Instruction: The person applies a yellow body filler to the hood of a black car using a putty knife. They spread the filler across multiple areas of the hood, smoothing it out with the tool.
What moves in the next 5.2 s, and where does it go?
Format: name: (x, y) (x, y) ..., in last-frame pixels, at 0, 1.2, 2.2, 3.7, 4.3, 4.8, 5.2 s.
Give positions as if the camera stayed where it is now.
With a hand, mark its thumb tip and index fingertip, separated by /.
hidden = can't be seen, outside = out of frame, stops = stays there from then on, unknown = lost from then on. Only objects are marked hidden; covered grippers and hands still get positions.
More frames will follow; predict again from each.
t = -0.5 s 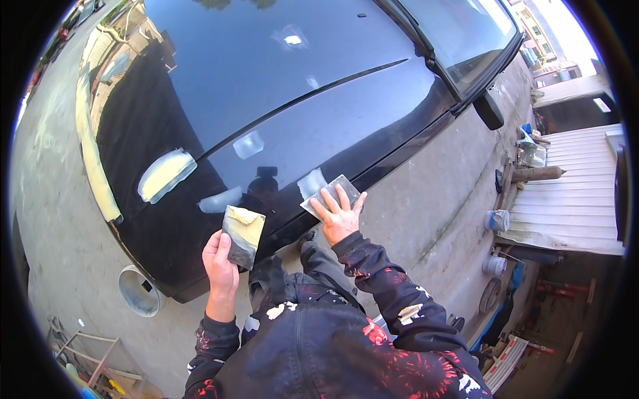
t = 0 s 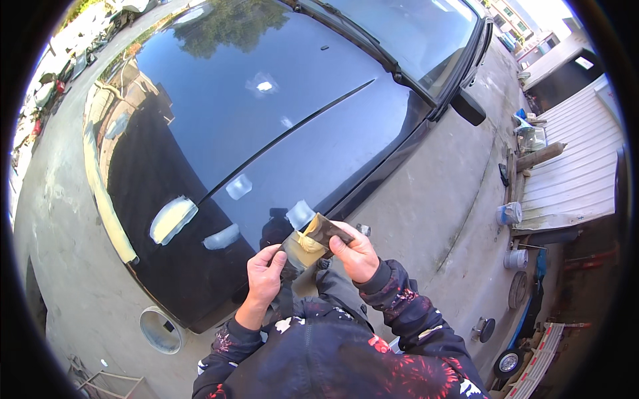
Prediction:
metal scraper loaded with yellow filler: (301, 253) (268, 212) (271, 228) (246, 154) (252, 171) (251, 177) (256, 175)
flat rectangular metal putty knife: (327, 233) (326, 127) (302, 125) (286, 76) (291, 96) (280, 95) (269, 84)
left hand: (282, 252)/(286, 245) (251, 223)/(252, 213) (258, 237)/(258, 229) (232, 165)/(231, 160) (240, 179)/(240, 174) (238, 185)/(238, 180) (242, 183)/(243, 179)
right hand: (331, 240)/(319, 225) (325, 138)/(310, 129) (302, 136)/(286, 132) (283, 85)/(269, 83) (292, 103)/(278, 104) (281, 105)/(265, 103) (268, 92)/(254, 91)

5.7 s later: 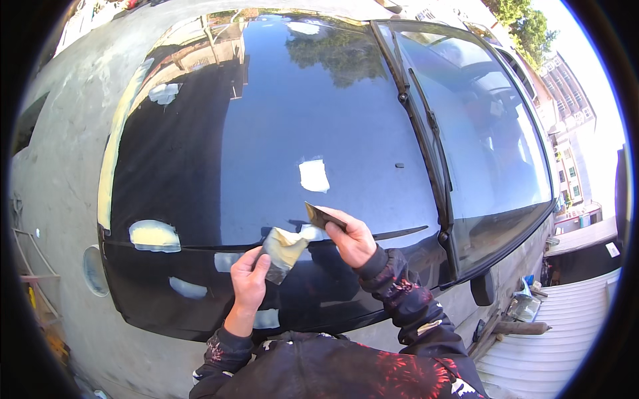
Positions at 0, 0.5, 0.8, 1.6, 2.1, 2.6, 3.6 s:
metal scraper loaded with yellow filler: (284, 253) (274, 240) (278, 234) (247, 253) (253, 254) (257, 257) hidden
flat rectangular metal putty knife: (326, 218) (332, 215) (320, 220) (334, 170) (313, 165) (335, 165) (321, 168)
left hand: (265, 255)/(269, 245) (256, 239)/(259, 230) (260, 235)/(262, 226) (231, 254)/(234, 247) (238, 254)/(240, 247) (242, 256)/(245, 249) unknown
right hand: (326, 230)/(317, 212) (339, 240)/(314, 226) (329, 241)/(306, 229) (348, 181)/(325, 184) (323, 178)/(303, 176) (346, 171)/(333, 158) (322, 178)/(309, 166)

